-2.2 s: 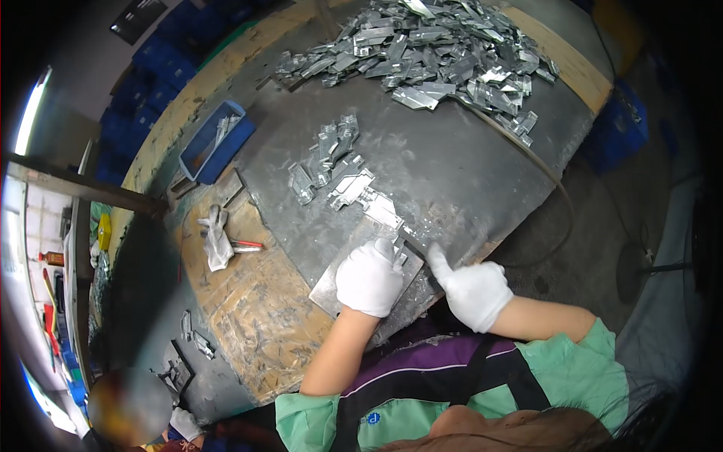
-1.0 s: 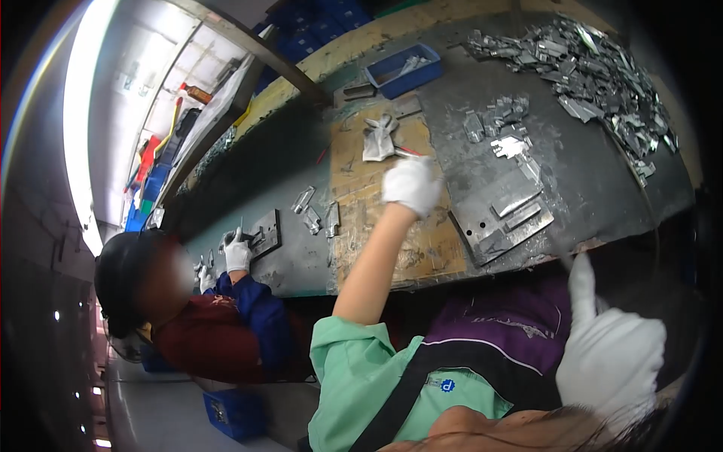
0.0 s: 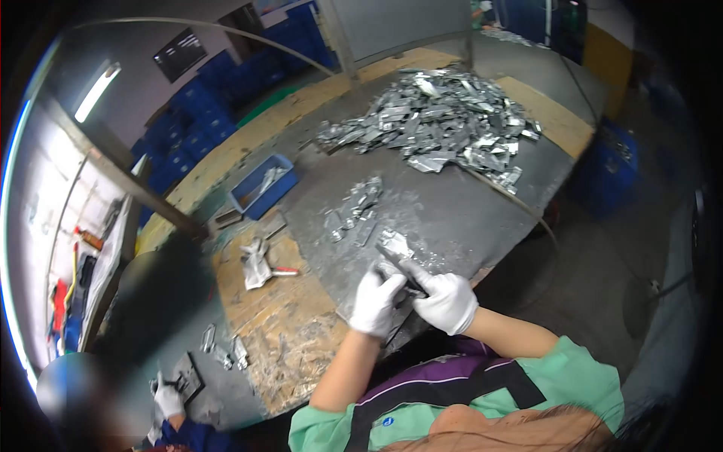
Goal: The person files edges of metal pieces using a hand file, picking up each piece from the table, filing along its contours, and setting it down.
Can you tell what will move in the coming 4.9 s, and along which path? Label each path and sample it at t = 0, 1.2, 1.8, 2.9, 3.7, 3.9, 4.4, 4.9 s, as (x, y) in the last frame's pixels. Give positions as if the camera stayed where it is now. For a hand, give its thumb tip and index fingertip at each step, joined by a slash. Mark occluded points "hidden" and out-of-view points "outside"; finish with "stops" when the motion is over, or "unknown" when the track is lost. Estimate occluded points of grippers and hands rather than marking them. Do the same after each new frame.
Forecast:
flat metal hand file: (398, 262) (387, 271) (401, 286) (398, 284) (403, 276) (382, 257) (398, 281) (387, 249)
left hand: (401, 273)/(397, 260) (407, 287)/(395, 275) (409, 290)/(400, 272) (408, 290)/(396, 278) (408, 290)/(395, 282) (409, 292)/(395, 284) (409, 294)/(397, 283) (395, 289)/(393, 279)
right hand: (415, 292)/(406, 259) (427, 300)/(407, 271) (448, 314)/(420, 285) (441, 307)/(412, 276) (448, 304)/(423, 273) (424, 287)/(399, 254) (443, 307)/(418, 277) (403, 278)/(393, 252)

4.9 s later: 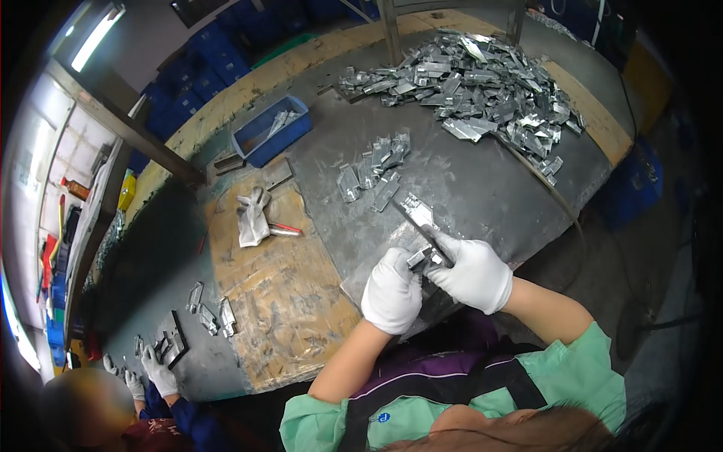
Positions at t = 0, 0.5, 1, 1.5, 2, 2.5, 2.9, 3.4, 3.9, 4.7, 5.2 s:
flat metal hand file: (416, 224) (442, 235) (450, 256) (436, 232) (433, 226) (445, 247) (441, 243) (449, 250) (435, 227) (432, 224) (439, 236)
flat silver metal piece: (418, 258) (429, 256) (429, 248) stops
flat silver metal piece: (418, 210) (418, 210) (418, 210) (418, 210) (418, 210) (418, 210) (418, 210) (418, 210) (418, 210) (418, 210) (443, 227)
left hand: (415, 273)/(416, 261) (420, 268)/(415, 267) (426, 254)/(417, 254) stops
right hand: (429, 263)/(422, 229) (440, 255)/(437, 268) (482, 292)/(470, 256) (472, 271)/(457, 236) (466, 266)/(453, 228) (479, 289)/(464, 251) (476, 283)/(460, 244) (487, 287)/(470, 253) (475, 262)/(455, 231) (469, 262)/(451, 227) (472, 274)/(457, 240)

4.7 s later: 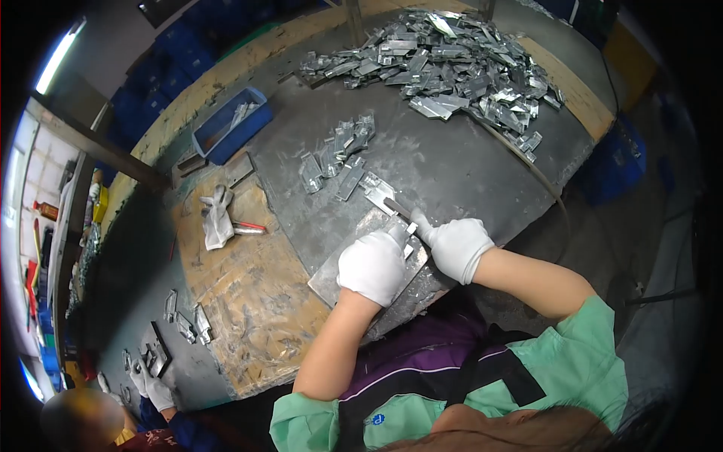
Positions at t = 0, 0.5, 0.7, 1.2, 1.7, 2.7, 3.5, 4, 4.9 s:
flat metal hand file: (401, 210) (409, 223) (426, 239) (402, 222) (402, 234) (447, 239) (472, 293) (487, 246) (429, 255)
flat silver metal piece: (399, 234) (396, 235) (398, 236) (396, 236) (391, 238) (304, 245) (220, 323) stops
flat silver metal piece: (380, 192) (414, 213) (429, 224) (429, 224) (429, 224) (429, 224) (448, 226) (417, 166) (383, 238)
left hand: (397, 242)/(390, 242) (395, 243)/(389, 243) (398, 251)/(390, 244) (393, 245)/(390, 243) (397, 245)/(384, 244) (306, 254)/(296, 265) (444, 241)/(450, 210) (435, 174)/(418, 164) (392, 240)/(377, 242)
right hand: (444, 249)/(423, 212) (448, 262)/(430, 226) (465, 271)/(446, 234) (441, 260)/(423, 223) (417, 272)/(412, 236) (444, 270)/(432, 256) (474, 324)/(461, 331) (475, 275)/(490, 244) (466, 290)/(453, 259)

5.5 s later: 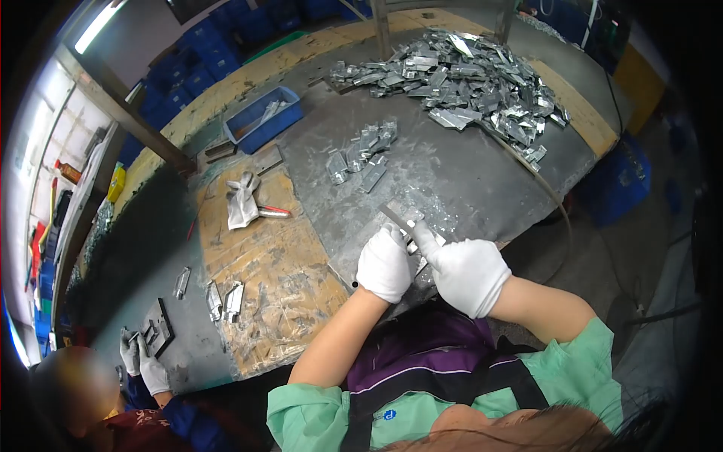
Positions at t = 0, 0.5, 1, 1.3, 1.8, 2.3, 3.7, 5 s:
flat metal hand file: (399, 221) (403, 237) (410, 231) (414, 239) (420, 226) (425, 224) (422, 219) (407, 225)
right hand: (447, 266)/(428, 225) (448, 272)/(426, 232) (451, 268)/(432, 229) (459, 275)/(436, 237) (459, 264)/(436, 226) (443, 258)/(436, 223) (435, 255)/(431, 223) (456, 267)/(432, 228)

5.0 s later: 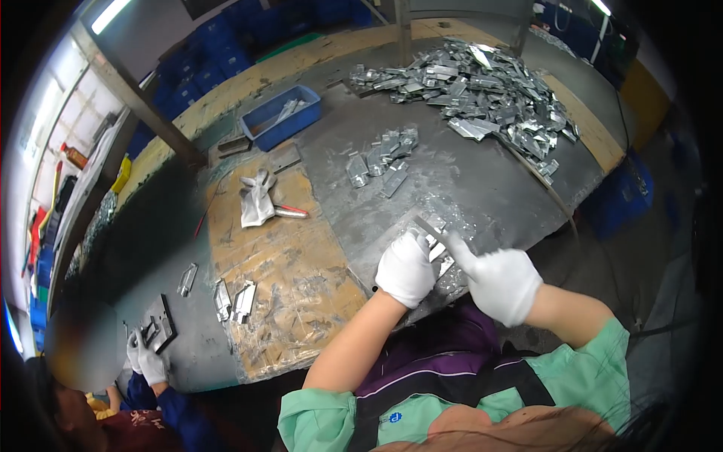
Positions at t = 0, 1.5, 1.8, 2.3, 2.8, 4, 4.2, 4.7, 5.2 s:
flat metal hand file: (433, 232) (459, 217) (455, 214) (449, 236) (435, 230) (424, 231) (431, 253) (439, 210) (471, 225)
flat silver metal piece: (430, 240) (443, 233) (440, 232) (430, 240) (429, 241) (427, 243) (428, 241) (445, 249) (438, 231)
right hand: (478, 274)/(457, 235) (459, 254)/(460, 231) (470, 260)/(463, 226) (485, 271)/(465, 232) (483, 270)/(460, 231) (472, 274)/(449, 233) (476, 289)/(453, 248) (443, 246)/(447, 240) (476, 239)/(466, 240)

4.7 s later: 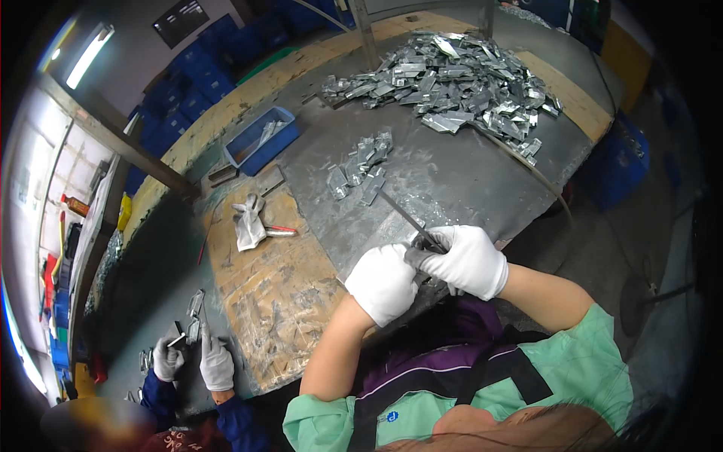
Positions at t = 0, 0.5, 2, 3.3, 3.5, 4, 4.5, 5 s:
flat metal hand file: (406, 215) (448, 221) (440, 236) (424, 212) (425, 211) (443, 235) (430, 216) (422, 208)
flat silver metal piece: (419, 251) (416, 232) stops
left hand: (417, 268)/(408, 257) (407, 251)/(404, 249) (413, 238)/(412, 238) stops
right hand: (412, 250)/(419, 242) (453, 235)/(446, 237) (472, 261)/(454, 229) (464, 246)/(444, 218) (466, 251)/(447, 221) (478, 262)/(458, 232) (469, 249)/(448, 220) (463, 244)/(444, 217)

